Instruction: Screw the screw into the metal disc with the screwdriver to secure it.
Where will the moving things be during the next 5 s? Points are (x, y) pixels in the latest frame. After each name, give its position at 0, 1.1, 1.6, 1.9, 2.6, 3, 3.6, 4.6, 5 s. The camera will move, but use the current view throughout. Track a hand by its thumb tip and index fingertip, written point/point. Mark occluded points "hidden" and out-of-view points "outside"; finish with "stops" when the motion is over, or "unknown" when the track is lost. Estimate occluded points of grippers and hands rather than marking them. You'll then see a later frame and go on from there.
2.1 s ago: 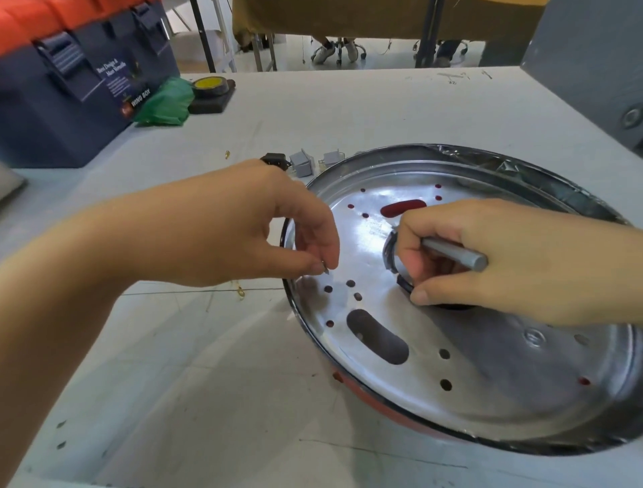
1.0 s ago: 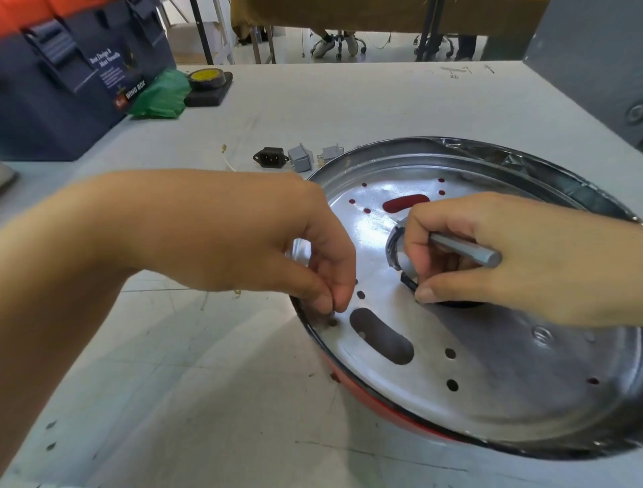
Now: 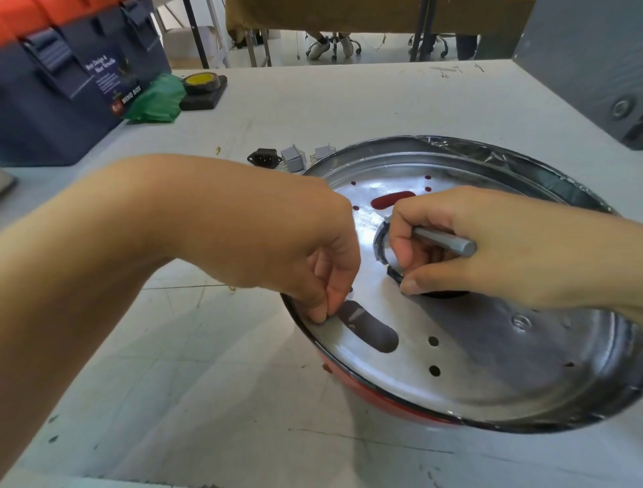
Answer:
round metal disc: (462, 292) (470, 269) (464, 284) (461, 289) (462, 295) (462, 296) (461, 296) (463, 296) (452, 298)
slim grey screwdriver: (434, 237) (454, 218) (441, 239) (438, 243) (438, 245) (436, 246) (436, 246) (464, 191) (384, 238)
small silver screw: hidden hidden (309, 293) (305, 304) (318, 315) (317, 318) hidden (317, 317) (318, 317)
left hand: (334, 320)/(340, 321) (342, 262)/(353, 269) (327, 285)/(340, 287) (322, 298)/(336, 302) (328, 308)/(336, 316) (326, 310)/(335, 320) (326, 320)/(342, 320) (317, 310)/(337, 316) (320, 308)/(332, 307)
right hand: (395, 288)/(389, 260) (407, 269)/(416, 256) (396, 289)/(402, 275) (390, 293)/(400, 275) (392, 293)/(398, 272) (391, 293)/(397, 273) (389, 292)/(399, 273) (397, 194)/(377, 224) (328, 243)/(336, 281)

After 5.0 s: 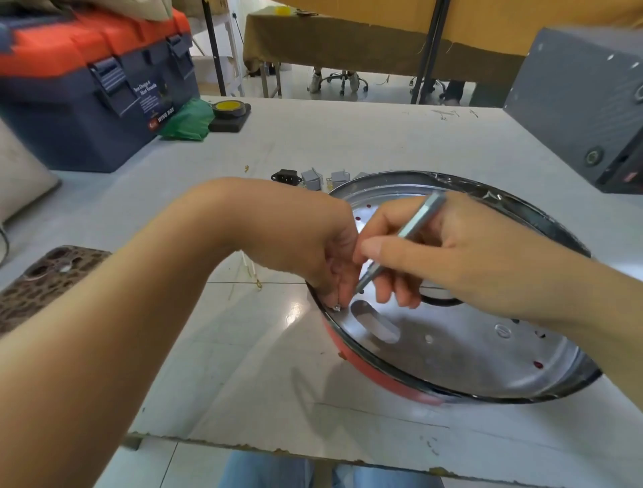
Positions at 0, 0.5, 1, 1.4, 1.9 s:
slim grey screwdriver: (400, 241) (377, 257) (372, 253) (361, 254) (355, 252)
left hand: (340, 301)/(351, 300) (349, 297)/(354, 295) (348, 259)/(372, 225) (327, 245)/(329, 223) (329, 238)/(331, 225)
right hand: (357, 243)/(361, 274) (343, 269)/(355, 278) (339, 274)/(350, 276) (339, 278)/(346, 268) (332, 273)/(343, 266)

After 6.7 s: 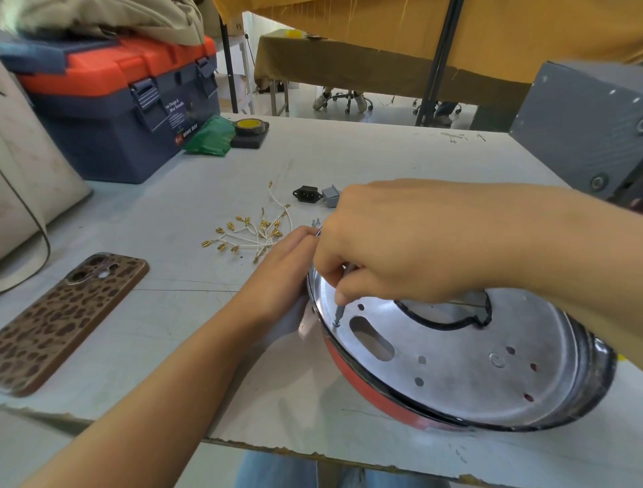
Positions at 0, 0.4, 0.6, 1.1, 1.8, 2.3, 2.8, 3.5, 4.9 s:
round metal disc: hidden (455, 313) (455, 314) (455, 313) (455, 309) (455, 313) (456, 311) (455, 306) (436, 298)
red plastic base: (382, 401) (382, 401) (382, 401) (382, 401) (382, 401) (382, 401) (382, 401) (382, 401) (427, 407)
slim grey screwdriver: hidden (348, 283) (348, 278) (345, 281) (385, 231) (429, 234) (418, 284) (416, 282) (412, 278)

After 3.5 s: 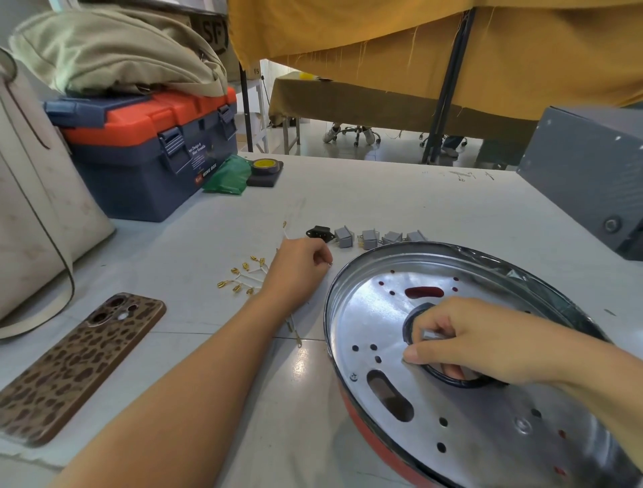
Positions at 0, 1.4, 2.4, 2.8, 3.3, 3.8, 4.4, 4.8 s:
round metal disc: (474, 364) (455, 357) (455, 356) (450, 355) (460, 358) (462, 361) stops
red plastic base: (387, 455) (449, 476) (477, 480) (474, 483) (482, 485) stops
slim grey screwdriver: (432, 335) (428, 331) (467, 342) (466, 343) (471, 346) stops
small silver screw: hidden hidden (455, 372) (477, 425) (481, 448) (478, 453) (473, 455) hidden
left hand: (320, 260)/(331, 261) (392, 288)/(411, 280) (459, 377)/(471, 373) (476, 426)/(490, 425) (485, 447)/(499, 450) (483, 447)/(503, 453) (494, 447)/(484, 441) (491, 459)/(500, 466)
right hand: (392, 348)/(431, 368) (393, 337)/(454, 339) (433, 369)/(455, 368) (429, 365)/(449, 375) (431, 361)/(485, 394) stops

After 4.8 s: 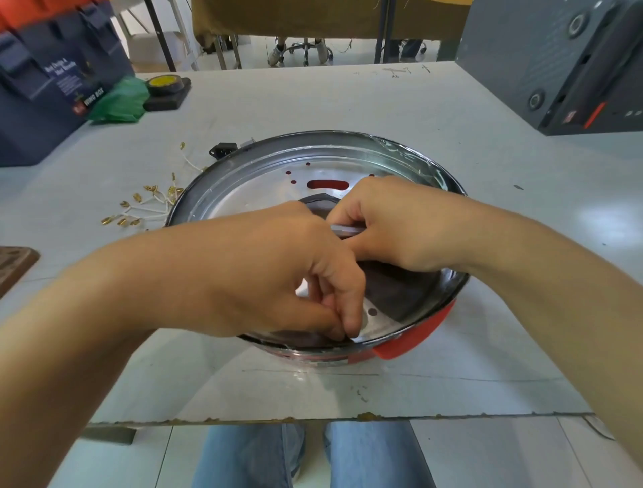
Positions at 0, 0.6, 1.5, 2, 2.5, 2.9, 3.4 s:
round metal disc: (318, 241) (315, 243) (356, 229) (341, 228) stops
red plastic base: (347, 357) (347, 359) (361, 344) (356, 344) stops
slim grey screwdriver: (347, 230) (346, 231) (346, 221) (386, 170) (302, 220) (300, 232) (284, 234)
small silver screw: hidden hidden (301, 309) (291, 300) (286, 300) (284, 301) (280, 303)
left hand: (355, 331)/(363, 335) (352, 334)/(358, 334) (303, 305)/(320, 306) (293, 304)/(304, 298) (294, 303)/(302, 295) (291, 300)/(305, 287) (290, 295)/(304, 280)
right hand: (317, 253)/(354, 275) (318, 254)/(357, 277) (322, 239)/(364, 241) (321, 110)/(333, 180) (256, 153)/(287, 234) (256, 185)/(286, 249) (224, 205)/(270, 248)

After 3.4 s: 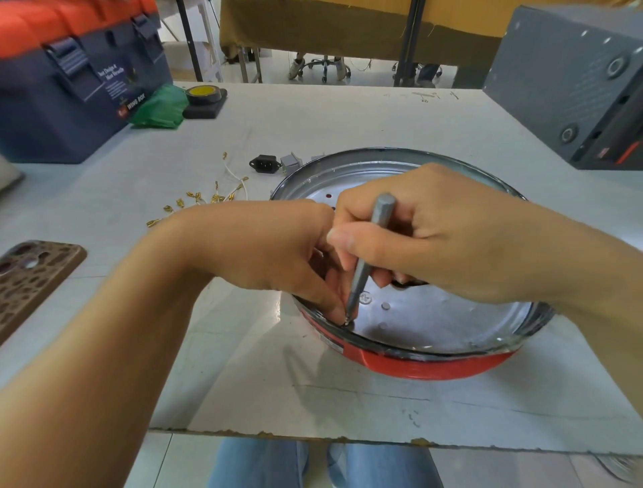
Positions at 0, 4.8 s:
left hand: (348, 314)/(359, 299) (342, 268)/(336, 295)

